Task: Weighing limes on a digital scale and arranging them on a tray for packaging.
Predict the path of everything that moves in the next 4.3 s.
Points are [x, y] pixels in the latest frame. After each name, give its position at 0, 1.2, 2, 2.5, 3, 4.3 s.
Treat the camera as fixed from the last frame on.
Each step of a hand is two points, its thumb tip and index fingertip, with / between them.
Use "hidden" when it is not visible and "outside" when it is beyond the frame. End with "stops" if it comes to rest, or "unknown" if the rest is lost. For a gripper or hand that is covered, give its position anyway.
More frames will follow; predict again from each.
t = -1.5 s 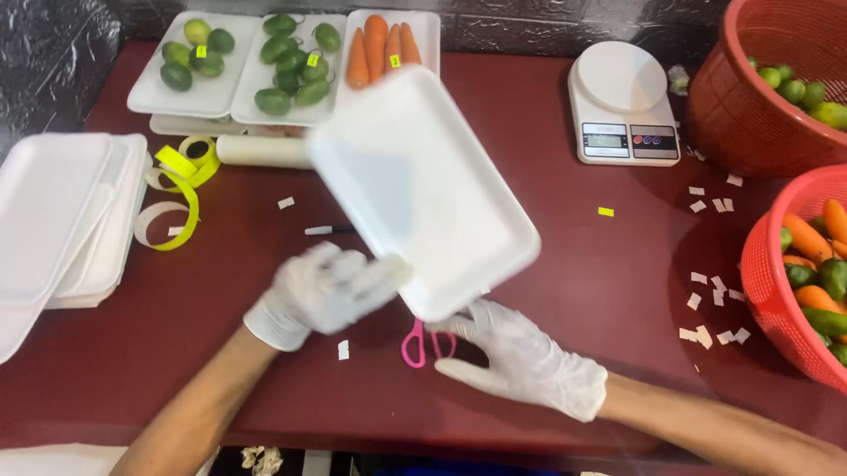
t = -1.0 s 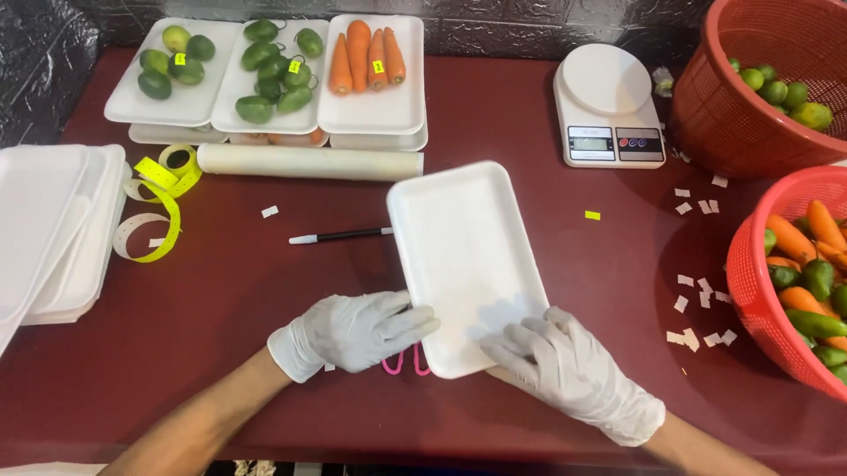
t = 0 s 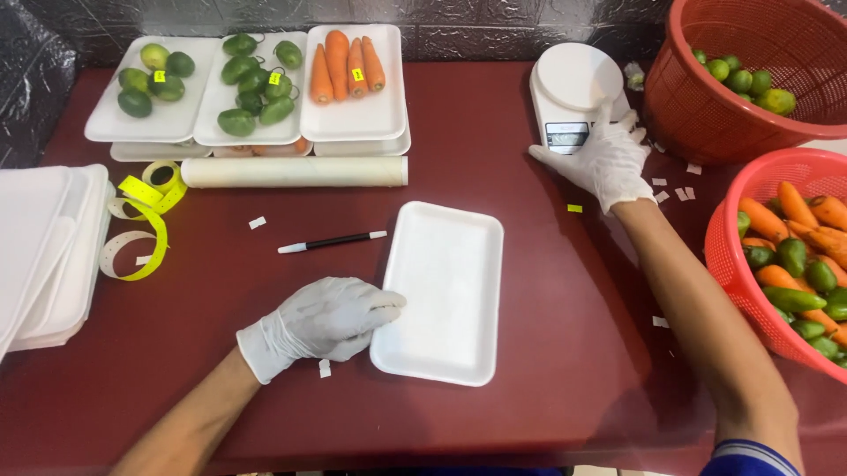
white foam tray: [439, 294] [395, 237] [374, 193] [410, 221] [455, 276] [526, 192]
white digital scale: [582, 104] [541, 218] [535, 220] [533, 234] stops
left hand: [377, 327]/[394, 317] [337, 288]/[355, 278] [330, 265]/[339, 250] [353, 291]/[367, 261] [376, 319]/[400, 297] [387, 287]/[407, 252]
right hand: [531, 153]/[607, 102] [548, 313]/[548, 262] [575, 240]/[579, 204] [554, 235]/[559, 182] [537, 239]/[524, 188] [587, 217]/[590, 188]

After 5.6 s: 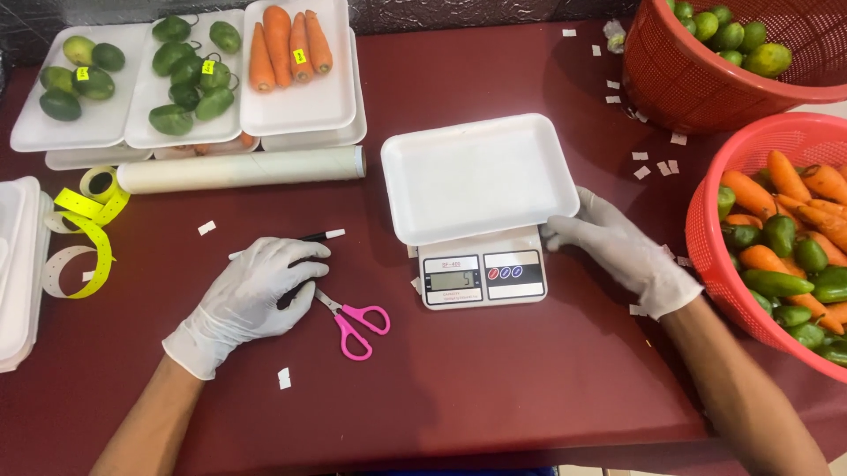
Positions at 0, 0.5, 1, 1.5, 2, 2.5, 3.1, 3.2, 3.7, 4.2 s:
left hand: [311, 284]/[318, 277] [309, 283]/[316, 273] [308, 286]/[316, 274] [307, 288]/[315, 276] [304, 280]/[314, 264] [313, 256]/[324, 234] outside/[519, 411] [451, 466]/[532, 413] [472, 428]/[492, 431] [451, 427]/[416, 434]
right hand: [542, 224]/[537, 199] [533, 285]/[542, 289] [518, 279]/[532, 291] [523, 285]/[523, 295] [517, 287]/[527, 293] [522, 280]/[525, 280] [519, 276]/[514, 267] [518, 280]/[511, 269] [520, 293]/[499, 271] [494, 334]/[479, 262]

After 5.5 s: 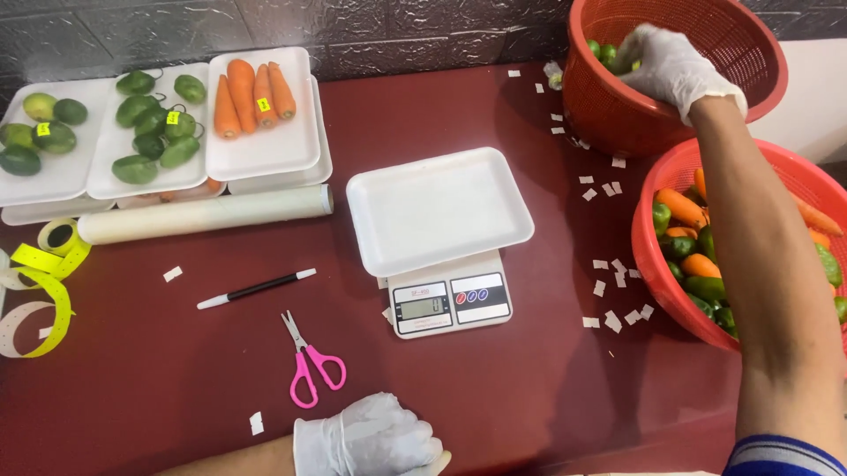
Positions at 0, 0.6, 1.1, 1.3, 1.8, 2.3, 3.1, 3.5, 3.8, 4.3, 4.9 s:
dark green lime: hidden hidden hidden hidden hidden [518, 90] [432, 194] stops
left hand: [423, 439]/[398, 458] [436, 442]/[399, 456] [436, 442]/[398, 456] [430, 444]/[397, 456] [439, 441]/[399, 455] [435, 442]/[398, 456] [440, 444]/[399, 452] [434, 440]/[398, 452] [437, 441]/[397, 453] stops
right hand: [617, 84]/[619, 69] [417, 208]/[405, 196] [533, 23]/[536, 42] [631, 49]/[626, 40] [632, 100]/[627, 113] [521, 108]/[502, 61] [512, 71]/[505, 41] [656, 99]/[663, 120] [648, 103]/[637, 97] [644, 57]/[638, 9] [701, 61]/[699, 63]

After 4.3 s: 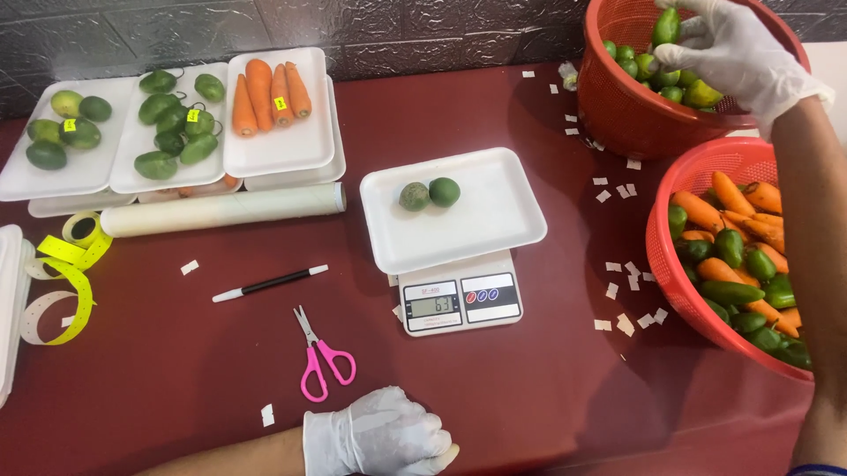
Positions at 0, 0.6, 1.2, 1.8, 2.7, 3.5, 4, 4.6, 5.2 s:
yellow-green lime: hidden hidden hidden [614, 67] [473, 185] stops
dark green lime: hidden hidden hidden hidden hidden hidden hidden [491, 181] [466, 215]
right hand: [660, 55]/[654, 7] [719, 59]/[717, 62] [682, 108]/[686, 128] [608, 81]/[602, 51] [501, 149]/[483, 125] [641, 103]/[618, 97] [647, 80]/[657, 106] [489, 200]/[491, 179] [498, 191]/[485, 161]

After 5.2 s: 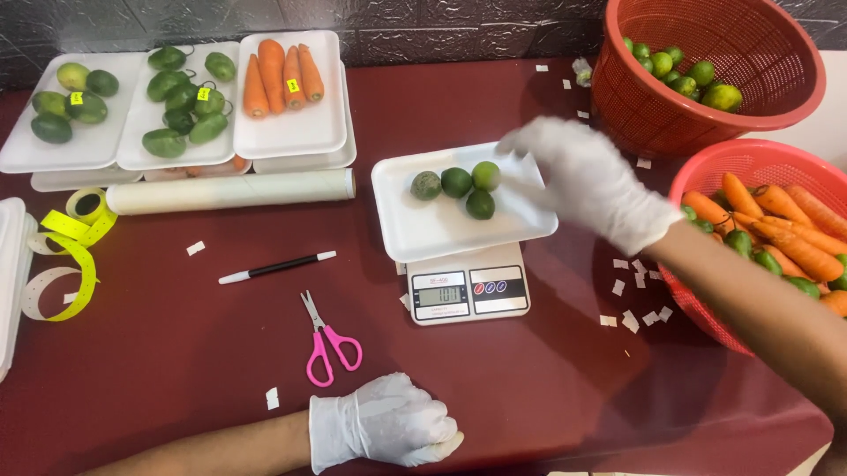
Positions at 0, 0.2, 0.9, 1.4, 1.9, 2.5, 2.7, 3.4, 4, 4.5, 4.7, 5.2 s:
dark green lime: hidden hidden hidden [507, 121] [452, 209] [443, 207] [451, 212] [452, 214] [447, 209] stops
left hand: [453, 428]/[412, 434] [450, 427]/[411, 434] [451, 428]/[412, 432] [447, 428]/[413, 435] [449, 426]/[412, 434] [454, 426]/[413, 433] [454, 426]/[413, 433] [451, 424]/[412, 433] [451, 425]/[410, 434] [452, 424]/[409, 434] [456, 428]/[412, 431] [414, 299]/[410, 288]
right hand: [513, 184]/[502, 153] [635, 17]/[648, 43] [681, 92]/[712, 77] [510, 137]/[504, 115] [456, 225]/[456, 197] [441, 217]/[442, 194] [446, 221]/[459, 202] [457, 226]/[449, 216] [484, 193]/[442, 187] [474, 185]/[471, 163] [518, 189]/[515, 147] [546, 242]/[561, 184]

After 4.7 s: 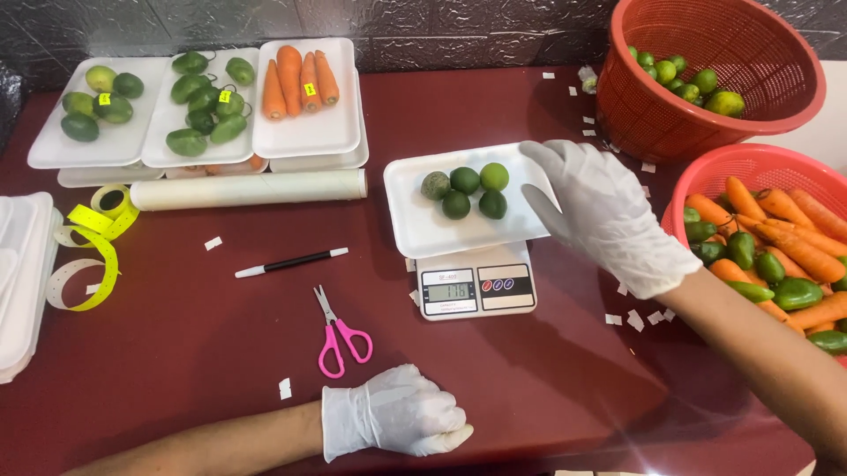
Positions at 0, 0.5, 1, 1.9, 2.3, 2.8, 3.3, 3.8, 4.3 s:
white foam tray: [468, 200] [468, 200] [468, 200] [441, 204] [424, 220] [430, 255] [450, 268] [457, 267] [455, 273]
white digital scale: [474, 255] [474, 255] [474, 255] [476, 254] [505, 207] [539, 143] [552, 109] stops
mottled grey-green lime: [435, 185] [435, 185] [435, 185] [406, 187] [389, 199] [395, 233] [423, 240] [451, 272] [452, 304]
dark green lime: [464, 180] [464, 180] [464, 180] [436, 182] [420, 193] [426, 231] [452, 242] [481, 242] [449, 250]
yellow-green lime: [494, 176] [494, 176] [494, 176] [483, 176] [483, 186] [498, 223] [511, 237] hidden hidden
dark green lime: [492, 204] [492, 204] [492, 204] [462, 207] [456, 220] [493, 251] [515, 264] [510, 261] [483, 293]
dark green lime: [455, 204] [455, 204] [455, 204] [425, 206] [409, 219] [412, 257] [438, 265] [481, 269] [463, 278]
left hand: [467, 422]/[423, 424] [427, 294]/[423, 283] [394, 211]/[397, 204] [362, 212]/[364, 192] [347, 225]/[349, 203] [349, 254]/[354, 236] [370, 263]/[378, 247] [410, 292]/[400, 220] [398, 290]/[389, 256]
right hand: [529, 189]/[527, 148] [556, 240]/[570, 184] [514, 315]/[512, 275] [489, 323]/[472, 273] [508, 274]/[510, 239] [560, 199]/[547, 170] [571, 164]/[563, 131] [486, 279]/[478, 219] [446, 333]/[433, 260]

